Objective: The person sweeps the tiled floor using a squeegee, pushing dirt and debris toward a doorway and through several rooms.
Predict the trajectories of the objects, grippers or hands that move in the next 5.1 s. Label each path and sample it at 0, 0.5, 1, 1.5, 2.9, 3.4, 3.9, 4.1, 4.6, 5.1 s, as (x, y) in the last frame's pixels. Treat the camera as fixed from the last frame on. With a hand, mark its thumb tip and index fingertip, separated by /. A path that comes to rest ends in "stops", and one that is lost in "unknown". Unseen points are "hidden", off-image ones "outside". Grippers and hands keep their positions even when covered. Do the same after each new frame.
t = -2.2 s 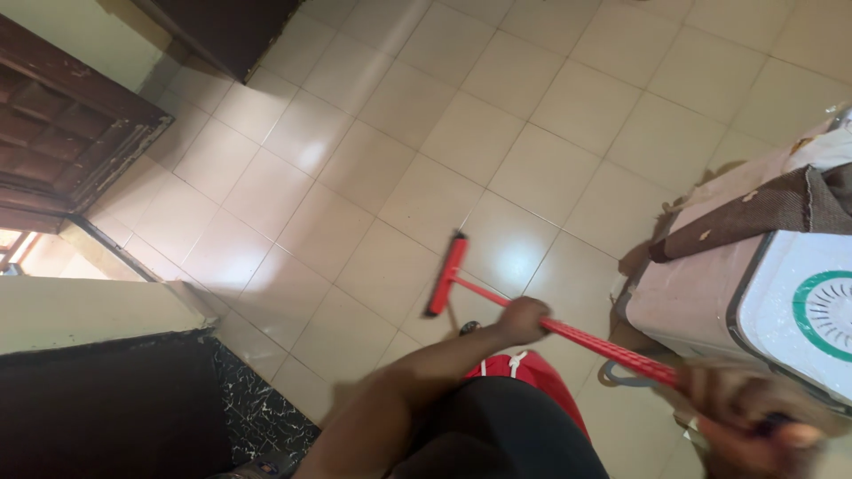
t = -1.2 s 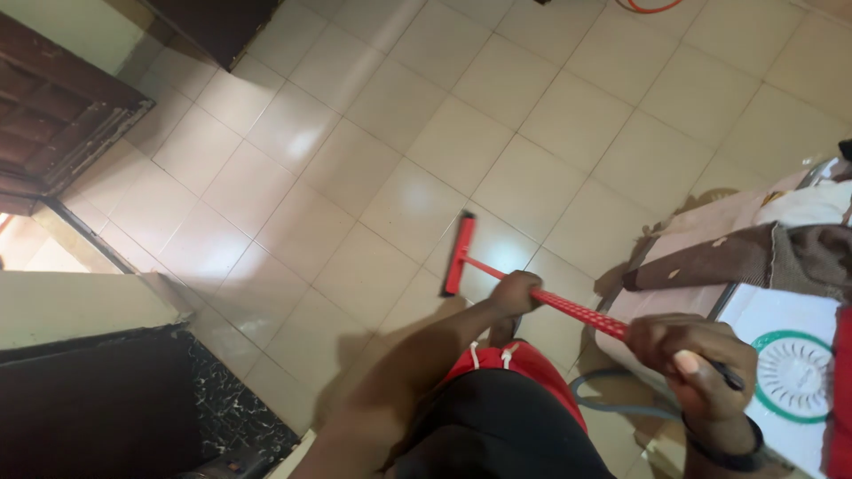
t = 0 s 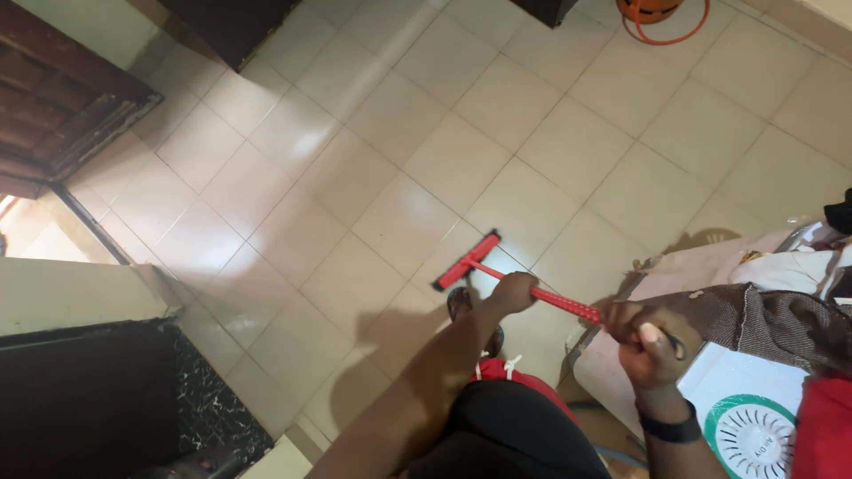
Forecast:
red long-handled squeegee broom: (543, 295) (469, 261) (523, 255) (523, 198) (646, 135) (529, 155) (617, 111) (568, 132) (490, 135) (541, 77)
left hand: (540, 294)/(534, 291) (478, 261)/(464, 263) (521, 269)/(518, 265) (524, 207)/(507, 215) (634, 163)/(626, 166) (519, 175)/(510, 178) (612, 149)/(602, 150) (563, 162)/(556, 163) (489, 155)/(485, 156) (545, 112)/(541, 108)
right hand: (652, 332)/(638, 344) (558, 292)/(548, 303) (630, 262)/(612, 278) (660, 164)/(653, 187) (848, 53)/(819, 83) (639, 100)/(642, 126) outside/(734, 25) (679, 47)/(656, 68) (571, 64)/(562, 86) outside

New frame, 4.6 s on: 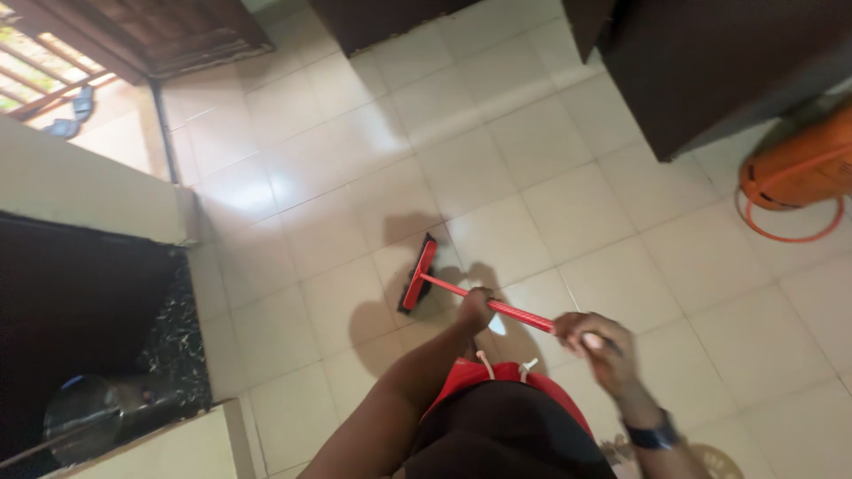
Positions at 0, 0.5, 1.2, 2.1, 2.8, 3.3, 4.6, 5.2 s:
red long-handled squeegee broom: (499, 307) (578, 280) (580, 194) (531, 131) (504, 95) (567, 22) (458, 29) outside
left hand: (500, 302)/(496, 299) (575, 291)/(574, 282) (572, 210)/(556, 216) (531, 155)/(521, 167) (494, 127)/(489, 131) (559, 73)/(553, 79) (459, 77)/(458, 82) (494, 1)/(495, 18)
right hand: (591, 338)/(575, 343) (715, 279)/(692, 287) (753, 138)/(734, 152) (649, 37)/(641, 59) (576, 17)/(580, 26) outside outside outside

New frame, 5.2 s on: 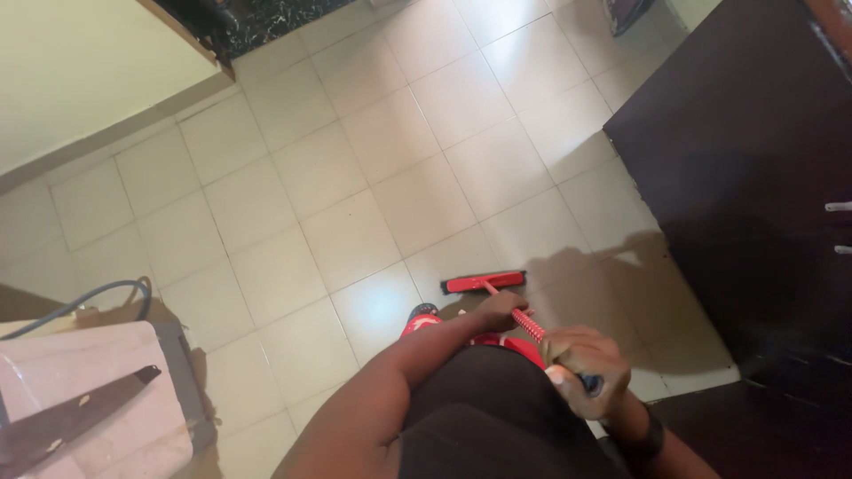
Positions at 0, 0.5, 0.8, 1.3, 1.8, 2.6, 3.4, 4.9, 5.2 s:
red long-handled squeegee broom: (520, 317) (487, 250) (488, 305) (421, 268) (347, 304) (370, 129) (343, 148) (243, 79) (264, 144)
left hand: (534, 314)/(518, 315) (496, 242)/(485, 241) (511, 296)/(490, 295) (447, 257)/(440, 257) (382, 291)/(373, 297) (403, 142)/(402, 154) (362, 169)/(363, 171) (313, 118)/(302, 117) (301, 163)/(301, 171)
right hand: (548, 363)/(569, 375) (508, 299)/(523, 310) (531, 402)/(555, 400) (420, 337)/(436, 340) (358, 303)/(370, 299) (332, 69)/(354, 78) (313, 93)/(327, 95) outside (226, 68)/(242, 78)

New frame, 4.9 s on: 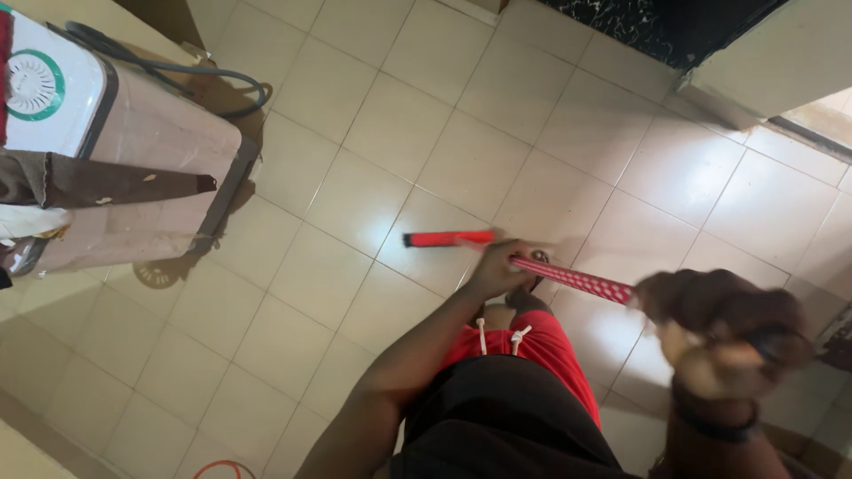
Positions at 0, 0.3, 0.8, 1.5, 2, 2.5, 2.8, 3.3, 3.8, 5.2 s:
red long-handled squeegee broom: (527, 265) (470, 253) (638, 186) (568, 146) (580, 101) (563, 107) (619, 72) (496, 79) outside outside
left hand: (530, 274)/(523, 261) (474, 244)/(467, 250) (623, 203)/(613, 205) (553, 159)/(555, 158) (554, 145)/(554, 141) (552, 138)/(554, 136) (613, 122)/(601, 129) (487, 114)/(487, 108) (639, 64)/(623, 72) outside
right hand: (742, 353)/(717, 331) (529, 266)/(529, 275) (761, 188)/(771, 191) (633, 118)/(632, 108) (753, 41)/(749, 52) (625, 72)/(626, 80) outside (557, 60)/(565, 64) outside outside

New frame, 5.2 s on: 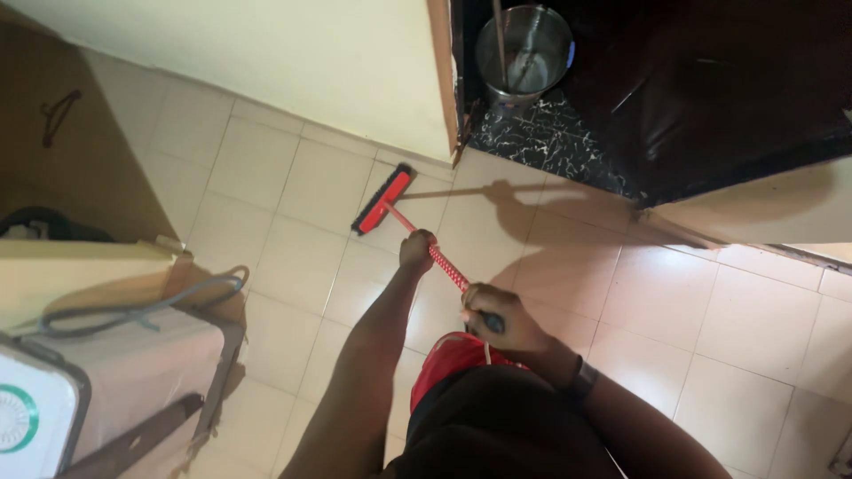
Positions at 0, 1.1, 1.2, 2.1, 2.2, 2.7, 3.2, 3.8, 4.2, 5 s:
red long-handled squeegee broom: (438, 257) (551, 250) (587, 267) (701, 308) (730, 331) (628, 356) (686, 409) (585, 438) (739, 457) outside
left hand: (439, 246)/(437, 242) (543, 249)/(548, 243) (574, 267)/(576, 264) (659, 299)/(662, 291) (682, 321)/(682, 316) (586, 330)/(583, 328) (656, 377)/(645, 373) (552, 393)/(548, 393) (682, 403)/(681, 405) outside
right hand: (464, 315)/(472, 315) (588, 310)/(593, 314) (629, 332)/(633, 329) (804, 393)/(816, 399) outside outside outside outside outside outside

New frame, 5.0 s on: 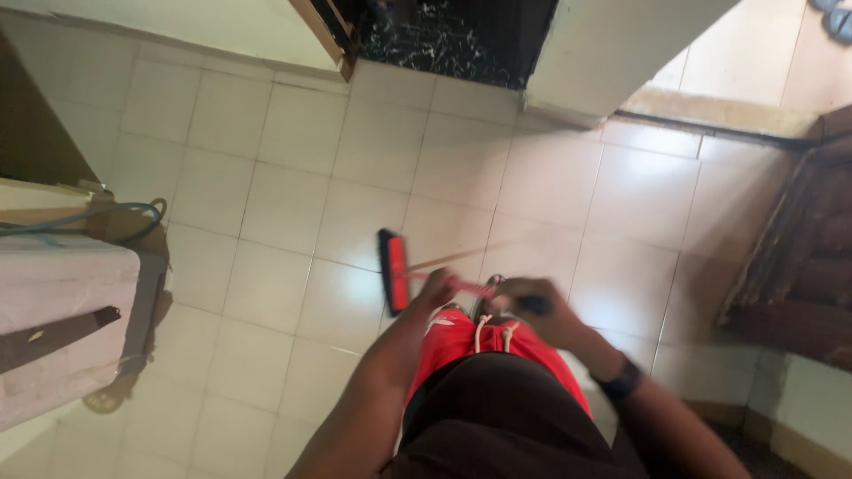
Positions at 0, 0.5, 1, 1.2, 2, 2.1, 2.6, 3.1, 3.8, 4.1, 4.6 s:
red long-handled squeegee broom: (463, 286) (504, 306) (453, 320) (498, 321) (508, 348) (562, 345) (681, 379) (614, 356) (533, 443) (547, 440) outside
left hand: (468, 279)/(456, 286) (514, 288)/(504, 292) (457, 308)/(456, 309) (505, 301)/(506, 297) (495, 325)/(489, 331) (538, 323)/(535, 325) (626, 353)/(617, 349) (579, 336)/(586, 334) (510, 407)/(510, 406) (528, 415)/(533, 401) (608, 421)/(612, 410)
right hand: (501, 306)/(495, 296) (579, 448)/(595, 436) (486, 374)/(488, 369) (514, 409)/(528, 408) (571, 371)/(571, 376) (632, 372)/(633, 377) outside (698, 395)/(699, 397) outside outside outside

